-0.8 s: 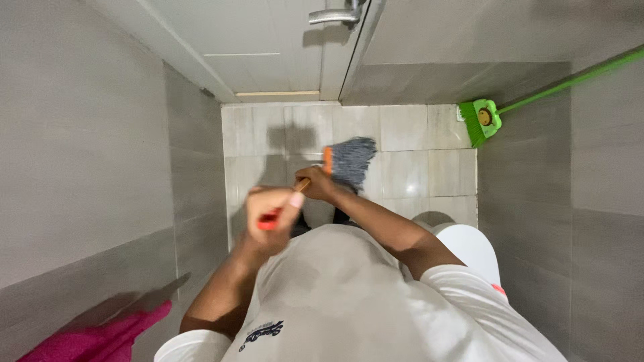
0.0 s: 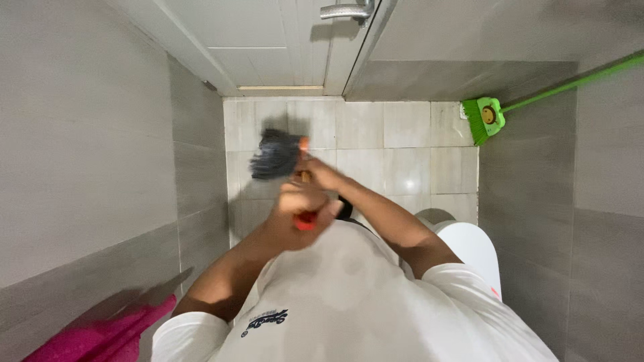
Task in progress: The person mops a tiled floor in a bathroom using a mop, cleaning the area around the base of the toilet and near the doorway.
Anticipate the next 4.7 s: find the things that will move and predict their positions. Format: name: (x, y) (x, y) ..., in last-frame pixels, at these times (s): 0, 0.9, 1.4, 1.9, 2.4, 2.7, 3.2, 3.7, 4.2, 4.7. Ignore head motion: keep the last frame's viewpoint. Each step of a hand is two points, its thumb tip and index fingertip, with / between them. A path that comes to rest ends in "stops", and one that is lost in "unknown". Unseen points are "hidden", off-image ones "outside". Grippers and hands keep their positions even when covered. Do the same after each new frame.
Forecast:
orange-handled mop with gray strings: (301, 154) (339, 152) (252, 154) (345, 144) (383, 145) (326, 145) (268, 161) (379, 148) (354, 154) (244, 164)
left hand: (338, 206)/(311, 222) (294, 188)/(279, 210) (371, 220)/(337, 232) (349, 191)/(324, 204) (312, 171)/(303, 191) (333, 205)/(312, 219) (372, 239)/(339, 237) (295, 179)/(288, 192) (287, 192)/(274, 207) (367, 211)/(347, 219)
right hand: (299, 172)/(296, 176) (306, 175)/(312, 175) (269, 186)/(285, 181) (336, 172)/(336, 169) (343, 167)/(337, 162) (305, 175)/(310, 174) (275, 180)/(287, 184) (326, 169)/(335, 166) (311, 175)/(314, 174) (267, 180)/(271, 180)

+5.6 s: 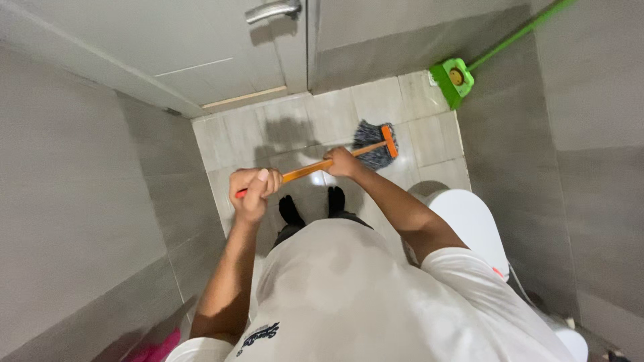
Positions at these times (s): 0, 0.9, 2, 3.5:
orange-handled mop with gray strings: (366, 150) (171, 235) (365, 164) (308, 170)
left hand: (262, 171)/(260, 195) (221, 285)/(204, 303) (242, 186)/(244, 211) (248, 221)/(249, 235)
right hand: (319, 167)/(322, 160) (218, 242)/(225, 234) (324, 178)/(326, 174) (298, 191)/(302, 189)

